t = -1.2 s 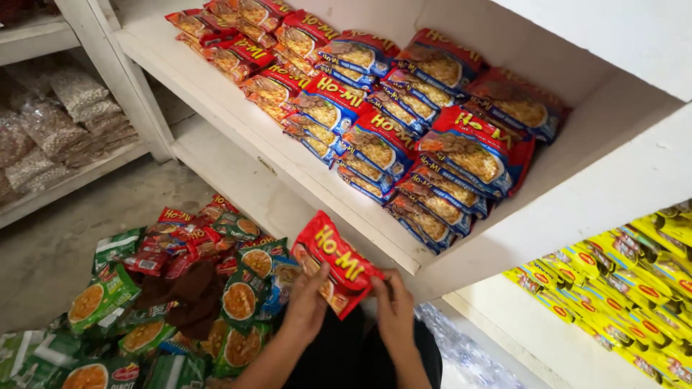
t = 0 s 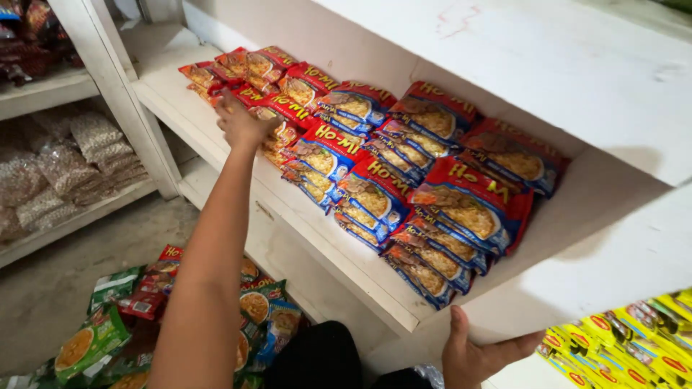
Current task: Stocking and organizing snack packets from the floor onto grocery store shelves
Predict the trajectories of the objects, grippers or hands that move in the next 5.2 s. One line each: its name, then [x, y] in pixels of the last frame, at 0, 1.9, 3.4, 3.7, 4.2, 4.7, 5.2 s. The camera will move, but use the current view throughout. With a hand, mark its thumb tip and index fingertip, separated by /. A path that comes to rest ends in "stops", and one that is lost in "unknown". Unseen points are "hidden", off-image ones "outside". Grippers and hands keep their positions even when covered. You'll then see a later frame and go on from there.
red Ho-Mi noodle packet: hidden hidden hidden hidden [308, 342] [266, 358] [301, 334]
left hand: [278, 121]/[223, 91] [155, 327]/[125, 318] [212, 344]/[198, 314] [211, 364]/[199, 334] [249, 353]/[223, 332] [263, 370]/[234, 340] [238, 334]/[247, 330]
right hand: [458, 308]/[540, 326] [322, 371]/[312, 349] [327, 316]/[323, 313] [322, 309]/[317, 306] [310, 363]/[310, 357] [334, 333]/[319, 317] [342, 317]/[331, 322]

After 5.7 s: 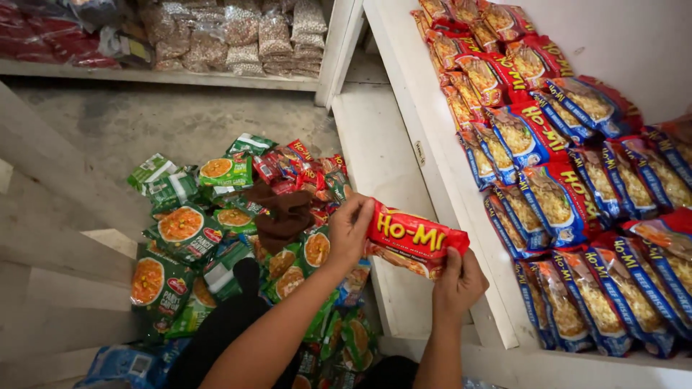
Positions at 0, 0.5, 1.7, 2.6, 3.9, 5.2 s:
red Ho-Mi noodle packet: [415, 241] [394, 210] [541, 33] [546, 39] [544, 63] [544, 63]
left hand: [369, 204]/[374, 208] [360, 203]/[356, 201] [363, 160]/[374, 163] [368, 159]/[378, 161] [444, 205]/[452, 172] [447, 208]/[453, 177]
right hand: [455, 249]/[448, 255] [424, 243]/[472, 221] [521, 70]/[570, 17] [540, 34]/[563, 26] [455, 17]/[467, 16] [471, 9]/outside

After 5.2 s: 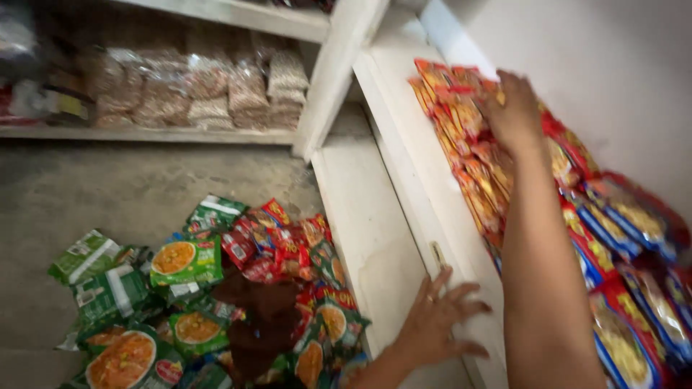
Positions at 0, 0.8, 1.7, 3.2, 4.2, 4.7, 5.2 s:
red Ho-Mi noodle packet: hidden hidden [385, 342] outside outside [680, 145] [689, 149]
left hand: [486, 358]/[486, 309] [347, 278]/[346, 263] [355, 285]/[339, 259] [404, 299]/[418, 297] [524, 103]/[514, 99] [546, 130]/[516, 110] [547, 122]/[511, 103]
right hand: [486, 96]/[500, 74] outside/[368, 375] [374, 338]/[376, 333] outside [470, 327]/[488, 295] [471, 324]/[485, 292] [470, 320]/[486, 288]

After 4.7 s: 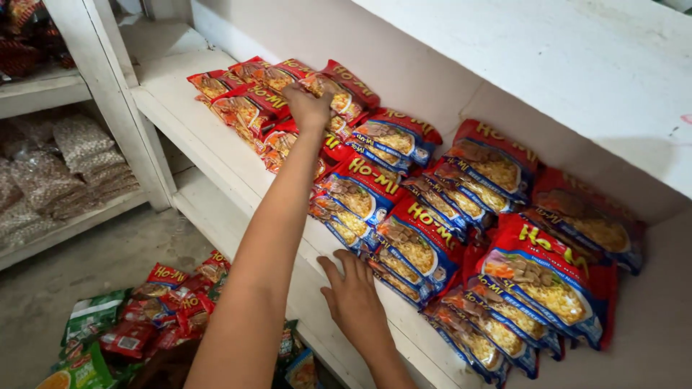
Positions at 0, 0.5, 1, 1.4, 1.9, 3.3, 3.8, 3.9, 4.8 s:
red Ho-Mi noodle packet: hidden hidden hidden hidden hidden [333, 369] [283, 328] [237, 279] [275, 101]
left hand: [328, 91]/[298, 84] [324, 85]/[291, 79] [295, 115]/[291, 109] [172, 311]/[157, 300] outside/[129, 381] outside/[305, 340] [253, 356]/[256, 315] [218, 311]/[214, 278] [267, 107]/[234, 88]
right hand: [327, 291]/[323, 260] [325, 287]/[323, 256] [332, 285]/[330, 251] [313, 291]/[301, 273] [227, 351]/[228, 335] [335, 371]/[350, 357] [374, 301]/[370, 295] [373, 297]/[372, 294] [342, 316]/[341, 276]

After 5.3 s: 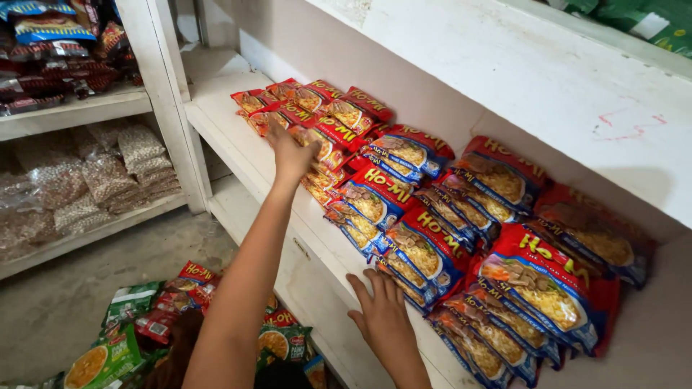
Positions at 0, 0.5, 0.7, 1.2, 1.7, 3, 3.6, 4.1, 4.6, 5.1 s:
red Ho-Mi noodle packet: [327, 137] [325, 139] [326, 144] [302, 144] [302, 144] [324, 140] [325, 143] [333, 138] [253, 99] [249, 84]
left hand: [316, 145]/[272, 115] [330, 139]/[308, 123] [340, 145]/[313, 127] [368, 115]/[352, 96] [374, 126]/[361, 100] [313, 136]/[276, 138] [305, 134]/[284, 134] [332, 144]/[289, 124] [258, 108]/[219, 92] [252, 87]/[219, 73]

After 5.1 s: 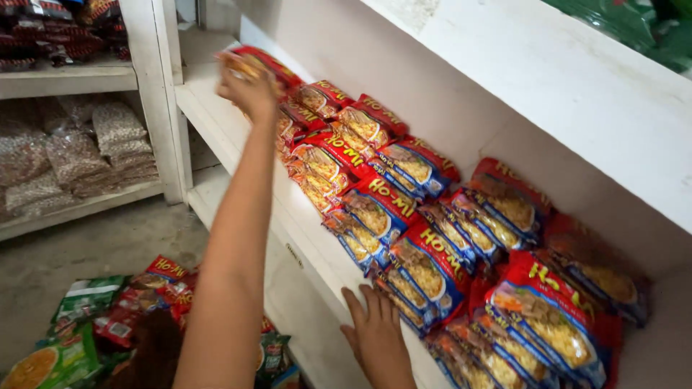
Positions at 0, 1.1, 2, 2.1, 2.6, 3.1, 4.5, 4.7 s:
red Ho-Mi noodle packet: [257, 72] [262, 87] hidden hidden hidden hidden hidden hidden
red and blue Ho-Mi noodle packet: hidden hidden hidden hidden [240, 321] [225, 342] [330, 383] outside
left hand: [259, 76]/[225, 55] [260, 78]/[239, 68] [306, 243]/[290, 215] [270, 272]/[255, 244] [151, 384]/[145, 355] [178, 368]/[148, 348] [283, 347]/[272, 354] [239, 349]/[254, 352]
right hand: [344, 329]/[348, 290] [344, 329]/[348, 291] [349, 315]/[350, 283] [349, 323]/[345, 306] [209, 354]/[206, 341] [221, 366]/[230, 338] [390, 357]/[377, 358] [381, 354]/[370, 355]

